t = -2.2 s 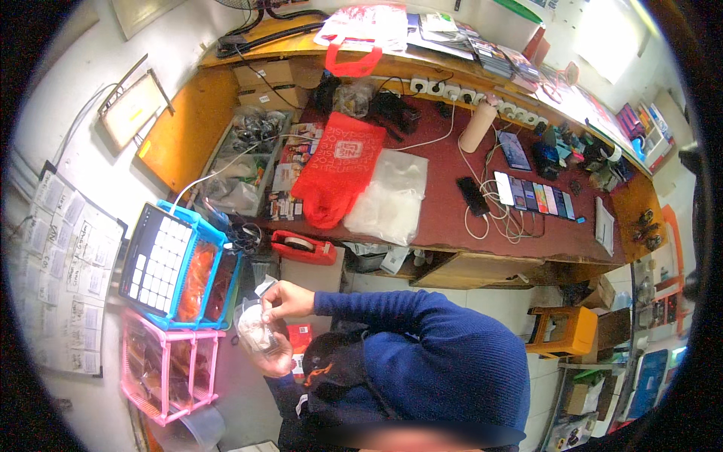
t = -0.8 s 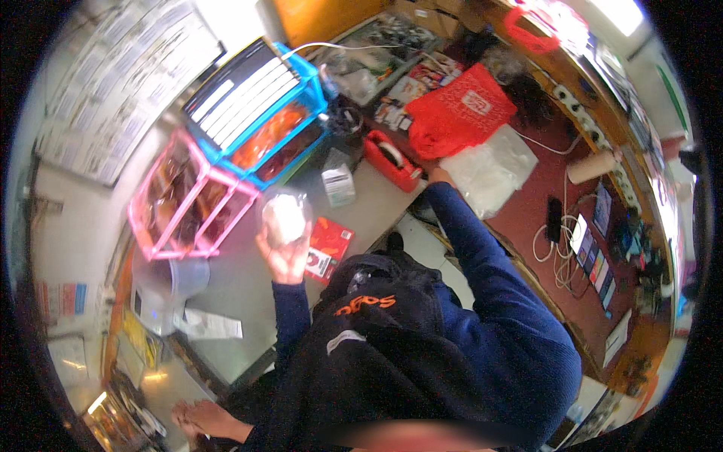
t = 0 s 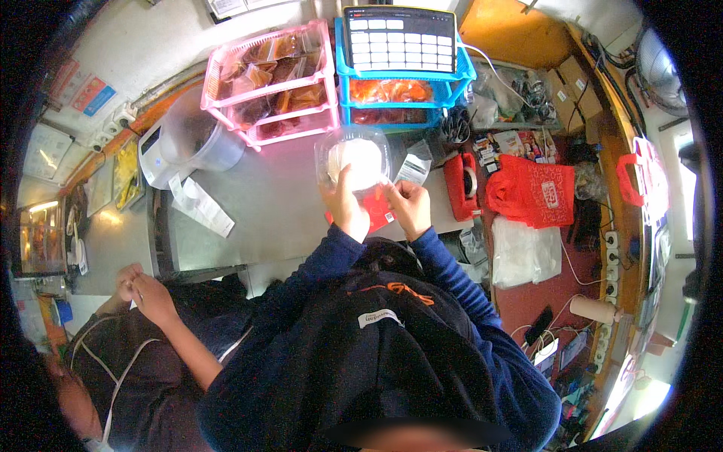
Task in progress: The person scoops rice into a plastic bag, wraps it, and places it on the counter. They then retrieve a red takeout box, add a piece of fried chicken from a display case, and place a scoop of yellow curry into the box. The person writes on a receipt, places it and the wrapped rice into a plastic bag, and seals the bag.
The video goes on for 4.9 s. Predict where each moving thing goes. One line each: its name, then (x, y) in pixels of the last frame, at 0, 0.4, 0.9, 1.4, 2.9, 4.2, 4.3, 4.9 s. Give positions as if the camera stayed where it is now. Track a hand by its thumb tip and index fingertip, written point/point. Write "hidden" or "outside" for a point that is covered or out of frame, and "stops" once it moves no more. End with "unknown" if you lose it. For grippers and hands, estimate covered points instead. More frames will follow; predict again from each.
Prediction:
clear plastic container of rice: (354, 162) (353, 157) (355, 154) (349, 152) (387, 172) (367, 213) stops
white paper receipt: (415, 165) (415, 165) (415, 165) (415, 165) hidden (378, 206) stops
left hand: (350, 168)/(338, 157) (331, 160)/(348, 147) (336, 156)/(348, 147) (330, 154)/(345, 147) (364, 161)/(387, 156) (378, 226)/(377, 196) (378, 229)/(376, 197) (379, 228)/(371, 192)
right hand: (382, 184)/(390, 201) (392, 204)/(397, 205) (388, 200)/(398, 185) (378, 201)/(384, 194) (399, 199)/(415, 196) (469, 196)/(469, 192) (476, 197)/(475, 196) (467, 231)/(476, 229)

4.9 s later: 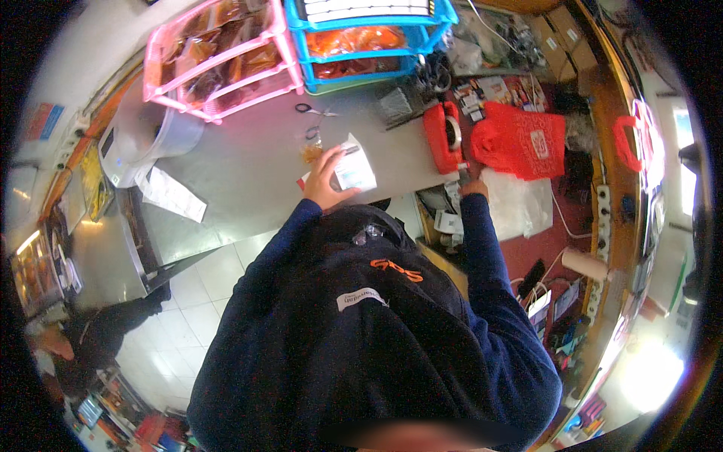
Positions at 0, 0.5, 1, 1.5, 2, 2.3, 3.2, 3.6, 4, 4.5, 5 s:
clear plastic bag: hidden hidden hidden (505, 205) (501, 207) (504, 206) (449, 158) (444, 144) (362, 117) (355, 139) (320, 125)
left hand: (357, 190)/(344, 153) (360, 188)/(344, 151) (358, 187)/(342, 153) (325, 161)/(305, 134) (318, 165)/(300, 142) (319, 167)/(303, 144) (381, 107)/(439, 131) (387, 140)/(392, 124) (306, 124)/(303, 118) (304, 106)/(307, 98) (202, 166)/(233, 130)
right hand: (453, 183)/(462, 180) (341, 181)/(360, 165) (387, 176)/(389, 177) (531, 206)/(530, 201) (529, 213)/(530, 212) (523, 212)/(527, 207) (527, 151)/(527, 134) (525, 136)/(527, 127) (418, 133)/(432, 134) (380, 105)/(374, 82) (424, 73)/(398, 43)

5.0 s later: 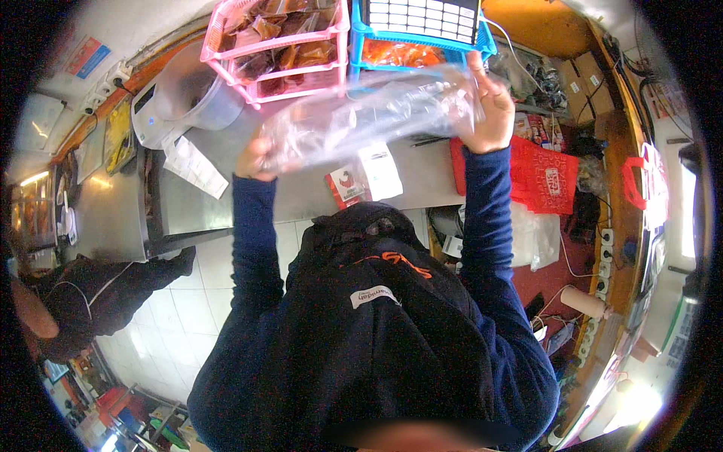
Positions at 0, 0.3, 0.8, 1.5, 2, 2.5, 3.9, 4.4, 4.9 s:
white paper receipt: (381, 171) (381, 171) (381, 171) (381, 171) (381, 171) (381, 171) (422, 160) (416, 164) (416, 164)
red takeout box: (348, 184) (348, 184) (348, 184) (348, 184) (348, 184) (348, 184) (348, 184) (368, 138) (326, 176)
clear plastic bag: (367, 119) (351, 112) (325, 142) (297, 169) (293, 173) (305, 168) (280, 199) (293, 197) (334, 172)
left hand: (251, 128)/(288, 103) (308, 137)/(305, 109) (305, 163)/(298, 131) (292, 206)/(277, 179) (295, 215)/(267, 189) (304, 210)/(271, 174) (275, 230)/(235, 197) (291, 229)/(252, 184) (313, 211)/(290, 160)
right hand: (468, 88)/(449, 59) (372, 115)/(389, 85) (336, 135)/(339, 129) (501, 73)/(503, 75) (508, 70)/(510, 71) (480, 57)/(481, 50) (412, 176)/(412, 149) (364, 163)/(372, 105) (335, 201)/(308, 175)

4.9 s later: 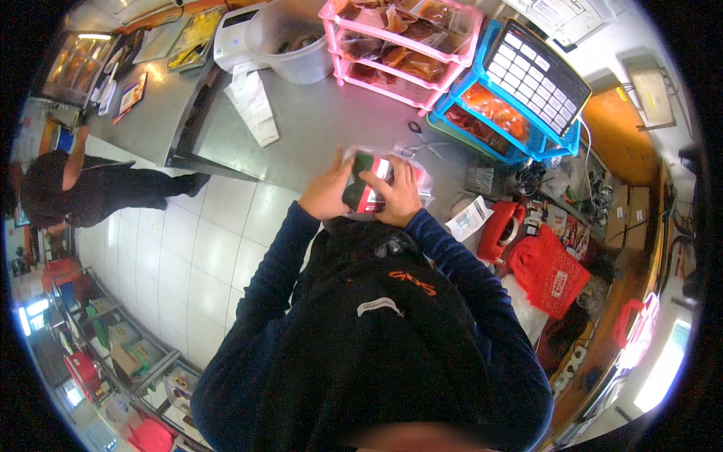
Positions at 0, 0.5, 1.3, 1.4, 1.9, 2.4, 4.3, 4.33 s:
clear plastic container of rice: (468, 221) (468, 221) (468, 221) (468, 221) (463, 219) (460, 217) (404, 203) (404, 203)
white paper receipt: (469, 218) (469, 218) (469, 218) (469, 218) (469, 218) (465, 213) (410, 197) (410, 196)
red takeout box: (378, 183) (395, 174) (399, 180) (391, 187) (402, 193) (398, 193) (385, 197) (385, 197)
clear plastic bag: (384, 181) (402, 176) (407, 183) (404, 183) (407, 197) (406, 194) (403, 199) (402, 199)
left hand: (349, 207)/(353, 150) (394, 215)/(411, 167) (410, 225)/(440, 180) (414, 228)/(441, 179) (357, 201)/(371, 153) (364, 208)/(368, 155) (367, 211)/(375, 165) (367, 211)/(374, 165)
right hand: (373, 208)/(364, 173) (384, 191)/(383, 162) (424, 186)/(426, 170) (417, 190)/(422, 170) (456, 205)/(450, 196) (461, 220)/(473, 224) (396, 166)/(393, 153) (395, 162)/(391, 151)

